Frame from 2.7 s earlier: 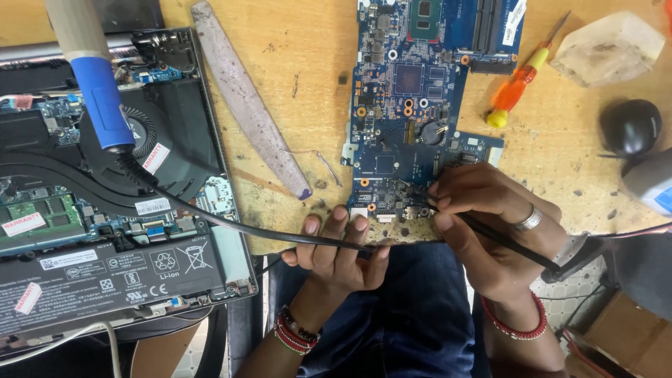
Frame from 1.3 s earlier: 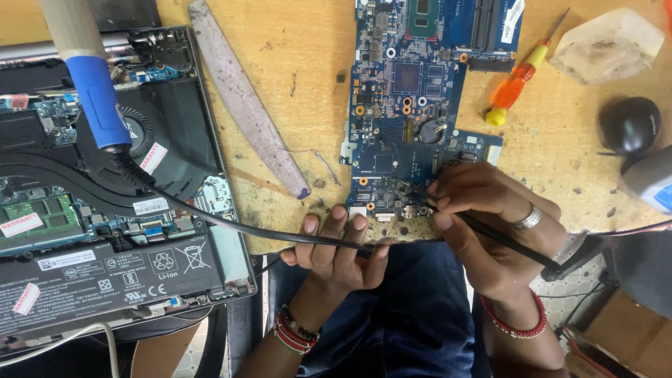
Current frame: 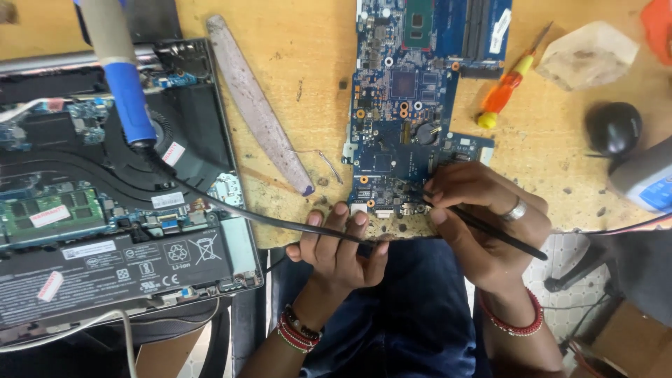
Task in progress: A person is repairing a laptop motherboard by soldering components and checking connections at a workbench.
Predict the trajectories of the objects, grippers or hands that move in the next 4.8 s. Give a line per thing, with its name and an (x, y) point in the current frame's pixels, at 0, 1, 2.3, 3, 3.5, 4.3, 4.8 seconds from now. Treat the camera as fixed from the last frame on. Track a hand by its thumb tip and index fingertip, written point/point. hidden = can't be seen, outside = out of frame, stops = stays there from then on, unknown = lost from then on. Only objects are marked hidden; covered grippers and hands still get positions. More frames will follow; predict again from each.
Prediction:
black tweezers: (482, 226) (560, 155) (540, 162) stops
blue and grey soldering iron: (110, 36) (110, 36) (263, 107) (596, 210) (608, 161) (546, 194) (482, 223)
curved grey nail file: (255, 107) (255, 107) (255, 107) (255, 107) (255, 107) (255, 107) (302, 149)
left hand: (385, 246)/(359, 213) (377, 277)/(358, 231) (382, 271)/(360, 230) (387, 281)/(360, 232) (385, 272)/(361, 222) (353, 265)/(327, 230) (339, 277)/(329, 238)
right hand: (430, 208)/(436, 203) (542, 204)/(560, 204) (262, 246)/(237, 216) (627, 280)/(658, 255) (663, 190)/(637, 170) (546, 253)/(580, 230) (451, 269)/(491, 275)

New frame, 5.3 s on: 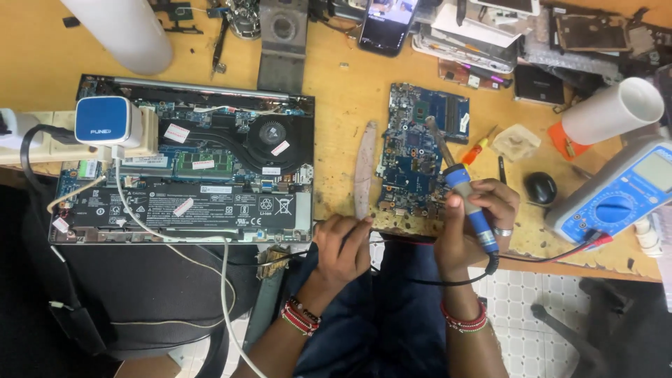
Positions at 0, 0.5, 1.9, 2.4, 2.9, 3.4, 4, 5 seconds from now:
blue and grey soldering iron: (464, 193) (460, 194) (384, 156) (381, 153) (383, 156) (386, 155) (379, 148) (386, 152)
curved grey nail file: (363, 171) (341, 169) stops
right hand: (457, 195)/(474, 200) (454, 198)/(473, 200) (376, 159)/(389, 148) (372, 153)/(384, 144) (375, 157)/(388, 148) (379, 158)/(393, 148) (375, 149)/(388, 139) (382, 154)/(395, 146)

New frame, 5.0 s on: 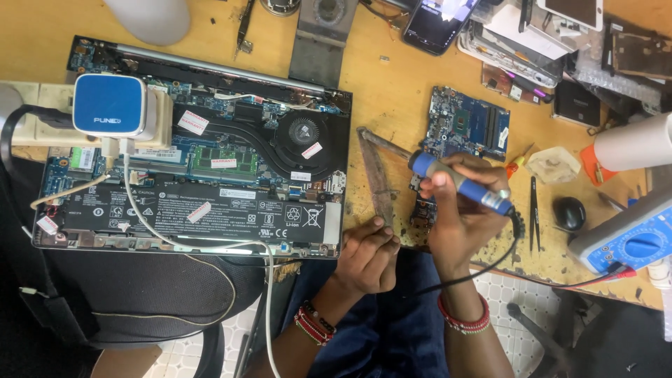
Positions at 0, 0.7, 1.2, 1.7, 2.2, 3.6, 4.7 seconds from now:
blue and grey soldering iron: (442, 173) (443, 178) (447, 175) (449, 173) (452, 180) (584, 233) (560, 229)
left hand: (388, 250)/(403, 232) (393, 250)/(403, 232) (385, 251)/(400, 227) (397, 243)/(403, 238) (395, 239)/(400, 240) (410, 256)/(412, 232) (408, 252)/(407, 226)
right hand: (436, 173)/(455, 168) (437, 176)/(455, 173) (442, 175)/(460, 169) (442, 171)/(459, 168) (446, 178)/(464, 172) (587, 247)/(613, 230) (568, 236)/(582, 225)

